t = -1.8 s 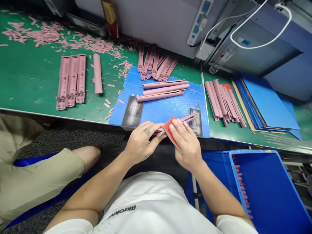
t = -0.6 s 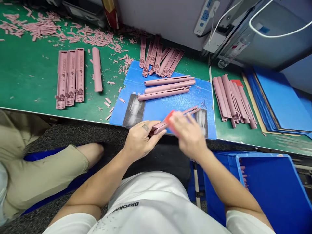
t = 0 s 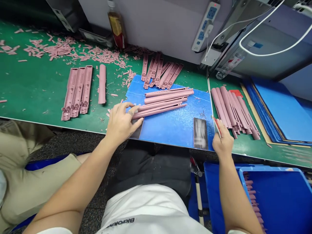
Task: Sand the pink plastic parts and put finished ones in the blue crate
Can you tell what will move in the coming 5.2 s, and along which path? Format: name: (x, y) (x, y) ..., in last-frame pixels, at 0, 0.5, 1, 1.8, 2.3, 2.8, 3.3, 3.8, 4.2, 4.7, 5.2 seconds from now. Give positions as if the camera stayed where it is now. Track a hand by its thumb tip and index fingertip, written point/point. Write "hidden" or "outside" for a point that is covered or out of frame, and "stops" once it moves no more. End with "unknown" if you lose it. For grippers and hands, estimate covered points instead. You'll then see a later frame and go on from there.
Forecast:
red sanding pad: (216, 127) (218, 129) (228, 137) (181, 141) (209, 131) (182, 131) (187, 129) (210, 123) (217, 128) (219, 128) (221, 127)
long pink plastic part: (218, 108) (218, 108) (218, 115) (196, 141) (189, 134) (187, 132) (188, 133) (186, 131) (167, 92) stops
left hand: (140, 117)/(140, 110) (204, 98)/(213, 94) (202, 106)/(201, 102) (182, 148)/(181, 141) (171, 137)/(171, 130) (173, 141)/(171, 137) (179, 144)/(166, 142) (172, 141)/(169, 135) (145, 99)/(142, 95) (170, 97)/(162, 90) (213, 96)/(222, 94)
right hand: (215, 132)/(215, 119) (218, 134)/(218, 121) (225, 139)/(228, 127) (200, 145)/(192, 128) (211, 137)/(206, 123) (190, 143)/(178, 128) (199, 137)/(188, 122) (214, 130)/(209, 116) (218, 133)/(218, 119) (219, 133)/(221, 119) (219, 134)/(223, 119)

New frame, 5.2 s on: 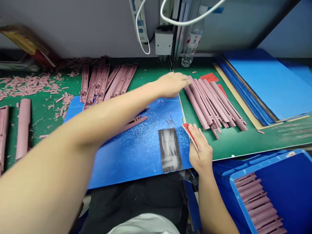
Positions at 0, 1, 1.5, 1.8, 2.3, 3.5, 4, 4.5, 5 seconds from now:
red sanding pad: (191, 135) (117, 173) (162, 143) (153, 147) (150, 140) (197, 131) (193, 133) (195, 135) (148, 152)
long pink plastic part: (196, 106) (119, 185) (111, 192) (113, 189) (114, 170) (98, 130) (103, 131) stops
long pink plastic part: hidden hidden hidden hidden hidden (194, 104) (194, 104) (195, 107) (126, 149)
left hand: (177, 93)/(189, 87) (95, 204)/(101, 190) (92, 216)/(95, 199) (94, 211)/(99, 196) (96, 192)/(102, 172) (66, 153)/(74, 140) (169, 104)/(178, 100) (173, 92)/(176, 88) (90, 164)/(89, 153)
right hand: (193, 142)/(189, 126) (145, 176)/(122, 161) (163, 161)/(147, 141) (159, 164)/(142, 147) (154, 156)/(140, 137) (197, 139)/(193, 122) (194, 140)/(189, 124) (198, 141)/(192, 124) (154, 155)/(136, 152)

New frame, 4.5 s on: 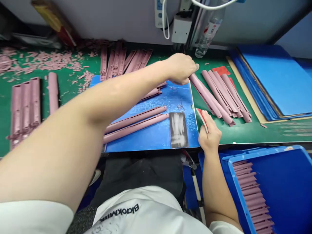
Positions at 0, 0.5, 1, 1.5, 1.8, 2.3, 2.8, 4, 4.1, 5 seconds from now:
red sanding pad: (202, 120) (159, 130) (253, 84) (217, 84) (207, 87) (150, 128) (118, 155) (94, 167) (98, 162) (190, 121)
long pink plastic part: (205, 95) (139, 125) (137, 112) (126, 132) (120, 134) (93, 158) (87, 178) (91, 162) (91, 161) (95, 135)
bunch of pink plastic parts: (227, 96) (227, 96) (227, 96) (211, 97) (203, 101) (207, 99) stops
left hand: (186, 78)/(190, 75) (109, 133)/(108, 125) (115, 124)/(110, 118) (105, 144)/(108, 136) (102, 150)/(108, 138) (89, 169)/(95, 154) (92, 186)/(94, 176) (90, 176)/(97, 161) (89, 177)/(96, 162) (78, 145)/(85, 136)
right hand: (204, 126)/(200, 110) (164, 133)/(147, 129) (248, 90)/(246, 84) (218, 91)/(216, 82) (209, 93)/(205, 83) (159, 134)/(143, 118) (138, 155)/(116, 141) (124, 159)/(98, 151) (123, 160)/(98, 152) (187, 129)/(186, 110)

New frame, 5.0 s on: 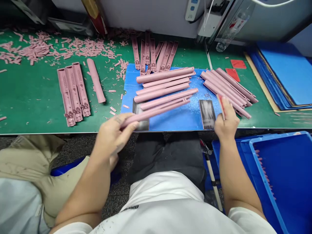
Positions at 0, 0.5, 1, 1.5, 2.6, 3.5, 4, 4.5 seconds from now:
red sanding pad: (222, 107) (225, 107) (223, 108) (232, 115) (200, 113) (200, 108) (181, 119) (203, 106)
long pink plastic part: (156, 112) (168, 90) (182, 87) hidden (166, 94) stops
long pink plastic part: (227, 99) (227, 99) (227, 99) (235, 102) (186, 127) (177, 116) (183, 121) (182, 122)
left hand: (138, 120)/(138, 115) (163, 99)/(161, 94) (181, 93)/(186, 88) (209, 92)/(209, 92) (173, 139)/(177, 132) (164, 125)/(164, 116) (174, 134)/(172, 127) (174, 135)/(172, 127)
right hand: (218, 114)/(218, 97) (223, 113)/(224, 100) (221, 115)/(221, 101) (230, 121)/(232, 107) (200, 129)/(190, 113) (203, 118)/(197, 103) (194, 127)/(181, 112) (205, 119)/(197, 104)

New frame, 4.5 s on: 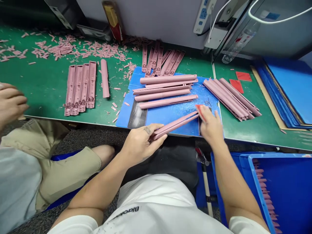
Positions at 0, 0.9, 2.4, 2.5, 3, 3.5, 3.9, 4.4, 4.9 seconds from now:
red sanding pad: (200, 112) (223, 114) (226, 117) (226, 117) (233, 134) (173, 132) (200, 123) (183, 135) (197, 117)
long pink plastic part: (175, 124) (172, 82) hidden hidden hidden hidden hidden hidden hidden
long pink plastic part: hidden (230, 98) (230, 98) (230, 102) (211, 115) (183, 132) (178, 137) (184, 137) (175, 131)
left hand: (165, 135)/(165, 128) (154, 89)/(154, 84) (204, 85)/(208, 84) (209, 83)/(210, 84) (185, 114)/(187, 109) (170, 139)/(171, 131) (168, 142)/(169, 134) (168, 144)/(169, 136) (163, 137)/(165, 126)
right hand: (201, 125)/(194, 110) (220, 121)/(221, 108) (223, 121)/(224, 110) (223, 121)/(225, 110) (227, 135)/(229, 123) (190, 137)/(178, 121) (200, 135)/(191, 119) (200, 136)/(190, 120) (195, 129)/(190, 113)

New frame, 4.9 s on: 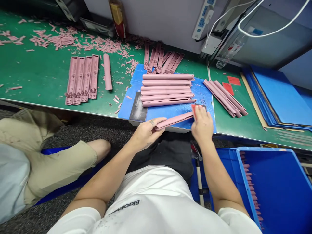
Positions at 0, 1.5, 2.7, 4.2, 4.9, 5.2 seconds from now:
red sanding pad: (194, 112) (216, 113) (215, 120) (199, 111) (206, 111) (217, 113)
long pink plastic part: (175, 120) (174, 84) hidden hidden hidden hidden
long pink plastic part: (219, 98) (219, 98) (192, 119) (182, 118) (186, 118) (183, 107)
left hand: (164, 128)/(165, 119) (154, 90)/(154, 85) (177, 123)/(178, 117) (174, 125)/(174, 119) (174, 128)/(173, 123) (164, 114)/(165, 108)
right hand: (192, 123)/(188, 108) (215, 118)/(215, 107) (212, 129)/(210, 114) (194, 124)/(187, 109) (208, 117)/(204, 105) (214, 118)/(215, 105)

